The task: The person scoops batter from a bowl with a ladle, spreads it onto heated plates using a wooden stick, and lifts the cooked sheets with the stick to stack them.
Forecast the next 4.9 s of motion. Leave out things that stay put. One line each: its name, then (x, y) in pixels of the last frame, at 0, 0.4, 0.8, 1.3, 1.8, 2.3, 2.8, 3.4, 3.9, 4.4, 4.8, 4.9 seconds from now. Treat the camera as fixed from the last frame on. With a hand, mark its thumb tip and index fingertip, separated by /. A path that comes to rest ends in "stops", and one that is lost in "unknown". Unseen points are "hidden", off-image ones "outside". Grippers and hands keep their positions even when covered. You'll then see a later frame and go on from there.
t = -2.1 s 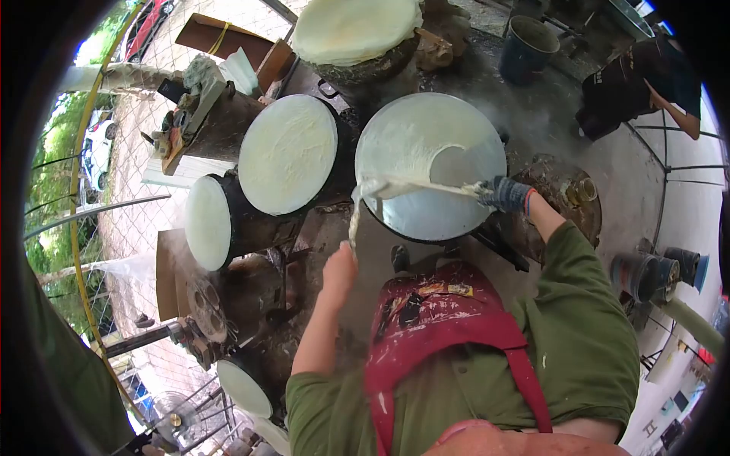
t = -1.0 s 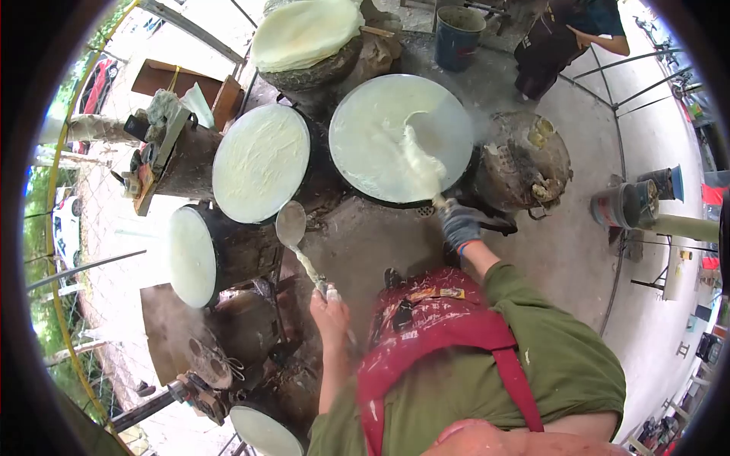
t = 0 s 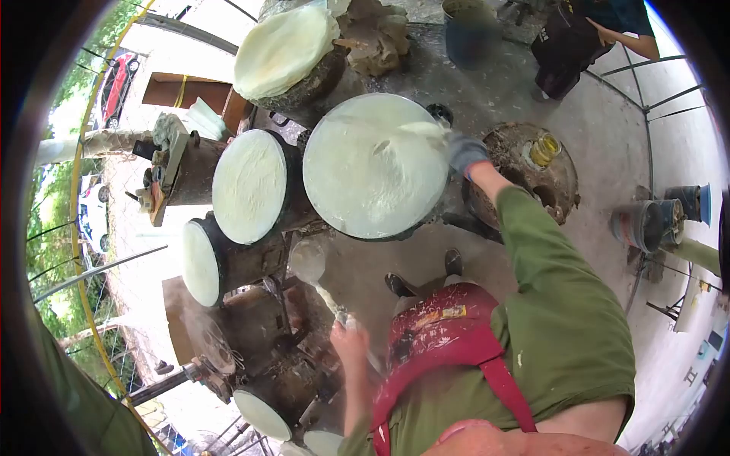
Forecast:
metal ladle: (325, 295) (331, 280) (344, 181) (354, 207) (298, 244) (256, 381) outside outside outside outside outside outside
long flat wooden stick: (401, 129) (449, 184) (433, 188) (418, 200) (419, 190) (321, 299) (284, 413) (280, 433) outside outside outside outside
thin round cooked sheet: (262, 415) (262, 415) (262, 415) (262, 415) (262, 415) (262, 415) (262, 415) (262, 415) (264, 421) (240, 427) outside outside
left hand: (350, 318)/(354, 315) (355, 304)/(359, 302) (354, 196)/(361, 202) (366, 217)/(371, 217) (298, 275)/(309, 279) (266, 392)/(274, 392) outside outside outside outside outside outside
right hand: (435, 146)/(444, 137) (463, 218)/(460, 215) (457, 217)/(458, 209) (426, 234)/(424, 235) (439, 225)/(441, 223) (373, 311)/(367, 298) (293, 405)/(286, 397) (283, 418)/(281, 415) (283, 455)/(281, 455) (227, 454)/outside outside outside

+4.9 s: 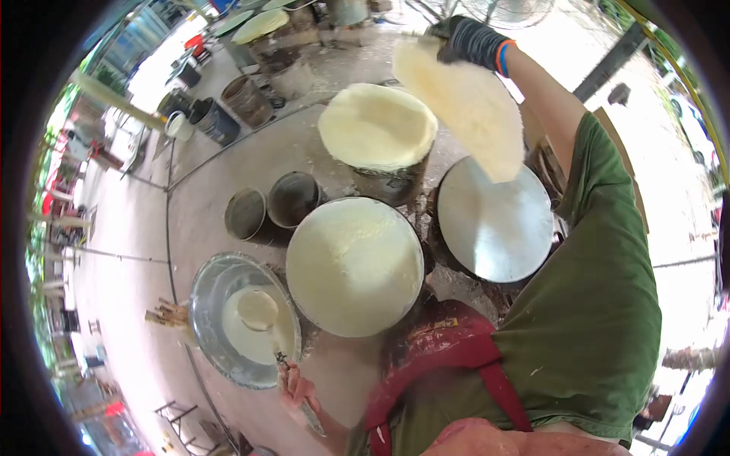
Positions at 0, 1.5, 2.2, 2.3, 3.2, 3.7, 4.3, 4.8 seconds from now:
metal ladle: (277, 344) (265, 343) (274, 381) (270, 393) (199, 390) (517, 293) (518, 192) (453, 202)
long flat wooden stick: (422, 40) (290, 343) (282, 399) (284, 409) (376, 376) (548, 293) (546, 221) (522, 207)
thin round cooked sheet: (468, 107) (379, 125) stops
left hand: (277, 375)/(289, 364) (266, 366)/(266, 366) (276, 391)/(281, 394) (272, 403)/(278, 405) (215, 405)/(226, 406) (500, 306)/(510, 318) (523, 216)/(513, 207) (454, 240)/(454, 241)
right hand: (446, 56)/(433, 38) (306, 360)/(305, 354) (304, 420)/(304, 422) (316, 437)/(314, 433) (394, 426)/(397, 406) (539, 352)/(539, 343) (538, 262)/(534, 263) (537, 257)/(536, 254)

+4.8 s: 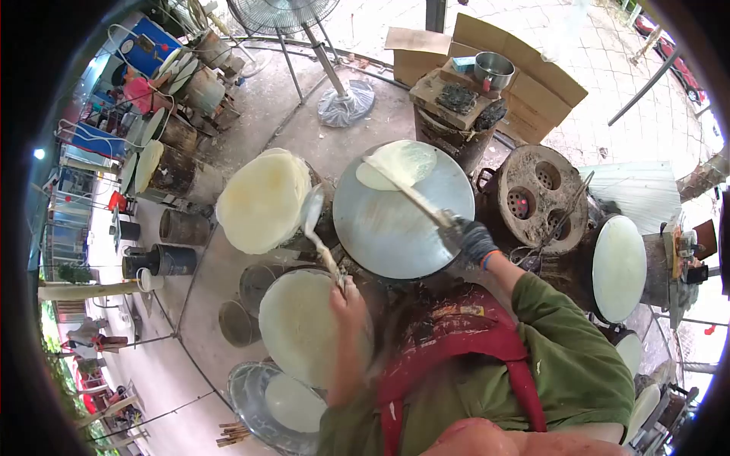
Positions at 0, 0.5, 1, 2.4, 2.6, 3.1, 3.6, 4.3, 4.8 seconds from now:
metal ladle: (324, 251) (328, 298) (354, 305) (409, 297) (394, 303) (318, 377) (352, 373) (368, 371) (385, 354)
long flat wooden stick: (407, 192) (427, 168) (392, 196) (441, 228) (426, 230) (428, 226) (437, 240) (432, 177) (471, 205)
left hand: (346, 282)/(348, 281) (351, 318)/(355, 319) (379, 323)/(384, 326) (419, 325)/(414, 327) (400, 333)/(397, 331) (341, 393)/(345, 391) (382, 387)/(387, 385) (406, 385)/(400, 381) (414, 370)/(419, 367)
right hand: (454, 227)/(455, 222) (460, 212)/(458, 204) (442, 205)/(440, 204) (487, 222)/(479, 221) (459, 268)/(447, 267) (443, 271)/(441, 270) (467, 265)/(466, 260) (469, 193)/(475, 190) (494, 236)/(489, 239)

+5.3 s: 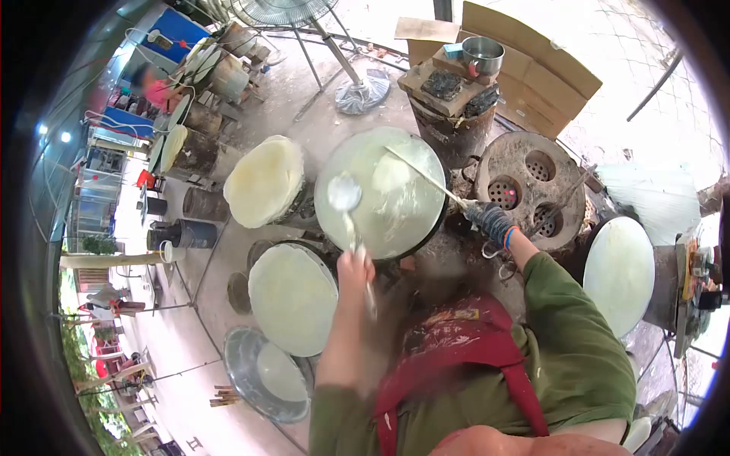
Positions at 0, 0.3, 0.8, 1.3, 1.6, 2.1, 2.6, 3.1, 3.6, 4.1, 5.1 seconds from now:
metal ladle: (351, 231) (364, 198) (362, 228) (322, 304) (284, 372) (259, 424) (257, 428) (302, 374) (470, 428) (593, 427) (648, 361)
long flat wooden stick: (425, 177) (431, 206) (391, 214) (408, 211) (387, 267) (347, 304) (282, 250) (427, 331) (550, 426) (602, 390) (653, 369)
thin round cooked sheet: hidden (609, 388) (609, 388) (609, 388) (609, 388) (609, 388) (609, 388) (609, 388) (609, 388) (609, 388) (632, 394)
left hand: (362, 251)/(368, 259) (372, 211)/(375, 214) (368, 232)/(372, 234) (320, 323)/(331, 322) (287, 389)/(297, 388) (265, 435)/(270, 431) (266, 445)/(270, 439) (292, 387)/(303, 393) (438, 432)/(448, 442) (572, 436)/(573, 445) (640, 360)/(635, 373)
right hand: (464, 213)/(466, 219) (453, 245)/(451, 247) (431, 249)/(427, 248) (457, 245)/(454, 239) (438, 285)/(436, 272) (393, 332)/(398, 318) (325, 276)/(332, 262) (439, 378)/(452, 366) (515, 448)/(525, 446) (575, 414)/(580, 412) (633, 410)/(638, 406)

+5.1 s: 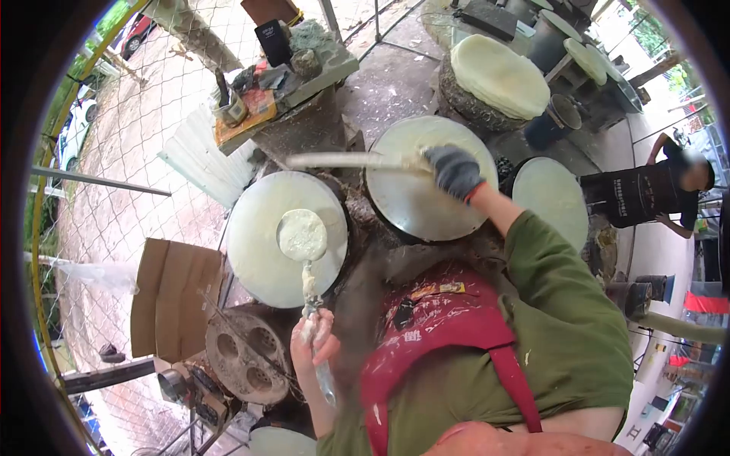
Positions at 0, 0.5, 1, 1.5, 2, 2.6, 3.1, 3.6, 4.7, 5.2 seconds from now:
metal ladle: (309, 283) (362, 261) (442, 296) outside outside outside outside outside (550, 230) (447, 157)
long flat wooden stick: (359, 161) (554, 13) (529, 124) (446, 302) outside outside outside outside (541, 201) (484, 169)
thin round cooked sheet: (420, 148) (502, 35) (501, 80) stops
left hand: (307, 317)/(327, 316) (361, 312)/(385, 300) (458, 348)/(475, 329) outside outside outside outside outside (544, 249)/(552, 252) (454, 175)/(445, 172)
right hand: (433, 160)/(425, 151) (544, 31)/(545, 29) (536, 103)/(548, 98) (494, 325)/(490, 314) outside outside outside outside (556, 261)/(558, 250) (490, 217)/(493, 209)

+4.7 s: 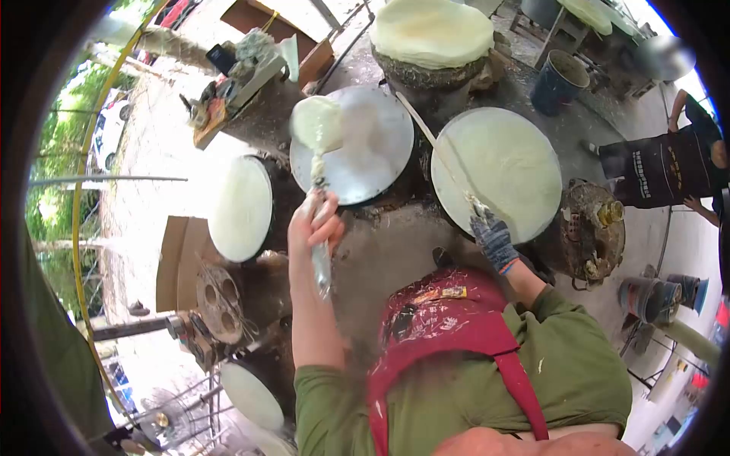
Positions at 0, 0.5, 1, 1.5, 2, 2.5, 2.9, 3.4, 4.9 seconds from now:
metal ladle: (317, 171) (321, 122) (264, 138) (245, 167) (243, 172) (256, 190) (258, 207) (276, 167) (233, 230)
long flat wooden stick: (437, 148) (383, 126) (349, 120) (374, 103) (338, 119) (329, 132) (331, 134) (336, 119) (356, 148)
left hand: (311, 192)/(330, 195) (326, 137)/(322, 136) (264, 160)/(264, 162) (252, 190)/(254, 190) (255, 191)/(258, 192) (265, 211)/(265, 215) (268, 225)/(270, 227) (279, 186)/(274, 188) (244, 250)/(250, 253)
right hand: (471, 224)/(472, 209) (387, 173)/(396, 165) (361, 162)/(372, 158) (381, 142)/(387, 134) (372, 143)/(375, 137) (374, 133)/(373, 126) (375, 132)/(371, 125) (378, 126)/(378, 121) (364, 187)/(370, 194)

